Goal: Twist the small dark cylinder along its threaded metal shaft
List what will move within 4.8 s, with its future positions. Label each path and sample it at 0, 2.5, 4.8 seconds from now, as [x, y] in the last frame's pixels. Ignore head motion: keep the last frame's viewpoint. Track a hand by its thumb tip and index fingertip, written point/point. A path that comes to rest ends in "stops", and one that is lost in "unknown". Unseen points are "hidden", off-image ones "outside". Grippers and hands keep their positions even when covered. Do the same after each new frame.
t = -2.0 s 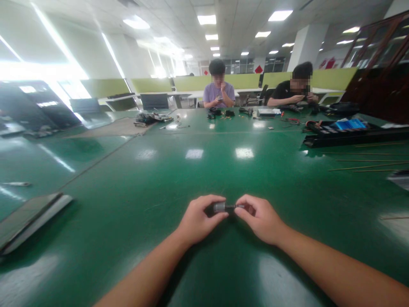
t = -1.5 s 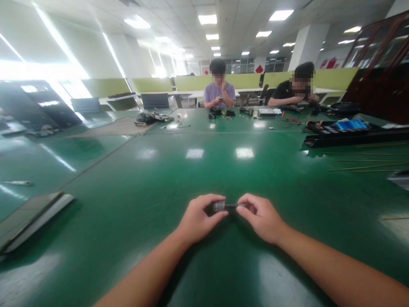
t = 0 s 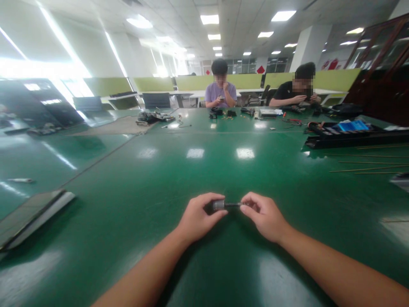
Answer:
gray cylindrical motor with threaded shaft: [220, 205] [23, 287] hidden
left hand: [225, 212]/[225, 200] [151, 227]/[144, 215] unknown
right hand: [242, 207]/[241, 209] [233, 225]/[238, 228] [236, 229]/[233, 230]

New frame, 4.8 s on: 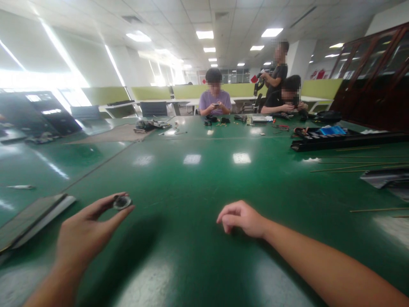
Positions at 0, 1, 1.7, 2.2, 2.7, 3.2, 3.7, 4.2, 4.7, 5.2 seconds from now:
right hand: [221, 221]/[219, 224] [226, 219]/[221, 206] [224, 217]/[220, 213] [222, 216]/[221, 215] [223, 217]/[221, 215] [224, 217]/[222, 216] stops

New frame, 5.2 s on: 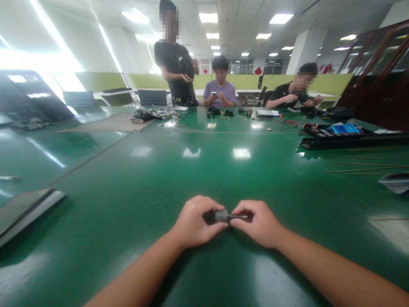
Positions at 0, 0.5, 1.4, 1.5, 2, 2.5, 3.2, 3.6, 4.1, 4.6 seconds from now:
gray cylindrical motor with threaded shaft: [224, 217] [223, 214] [221, 212] [221, 212] [221, 211] [220, 210] [219, 208] [219, 208] [217, 207] [217, 205]
left hand: [225, 223]/[224, 212] [224, 222]/[223, 211] [223, 220]/[223, 207] [223, 220]/[222, 208] [223, 219]/[222, 206] [222, 217]/[222, 206] [221, 216]/[220, 204] [221, 215]/[220, 204] [220, 213]/[219, 202] [220, 212]/[218, 201]
right hand: [233, 221]/[233, 221] [233, 220]/[234, 220] [233, 218]/[234, 218] [233, 217]/[234, 217] [234, 216]/[234, 216] [235, 215]/[234, 214] [236, 214]/[236, 213] [237, 213]/[237, 212] stops

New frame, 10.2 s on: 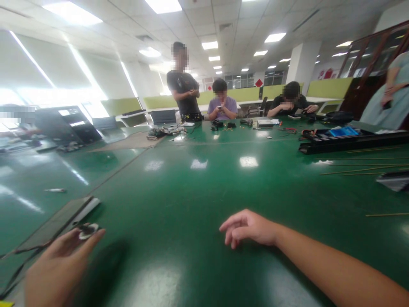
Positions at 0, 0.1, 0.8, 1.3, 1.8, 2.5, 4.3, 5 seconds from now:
gray cylindrical motor with threaded shaft: hidden hidden [216, 200] [222, 210] stops
right hand: [230, 237]/[221, 232] [230, 234]/[222, 229] [236, 214]/[240, 209] [233, 223]/[230, 211] [233, 221]/[229, 213] [233, 218]/[229, 216] unknown

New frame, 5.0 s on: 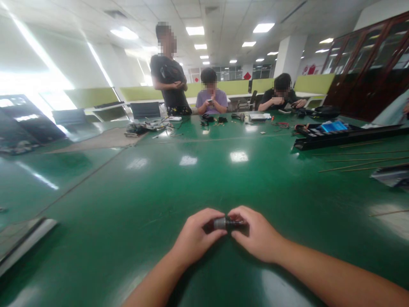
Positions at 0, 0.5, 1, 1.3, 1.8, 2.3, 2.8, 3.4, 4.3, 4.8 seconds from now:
right hand: [237, 234]/[229, 221] [234, 233]/[228, 227] [234, 233]/[229, 228] [233, 231]/[230, 229] [233, 230]/[230, 229] [233, 230]/[231, 229] [232, 230]/[233, 230] [233, 229]/[233, 229] stops

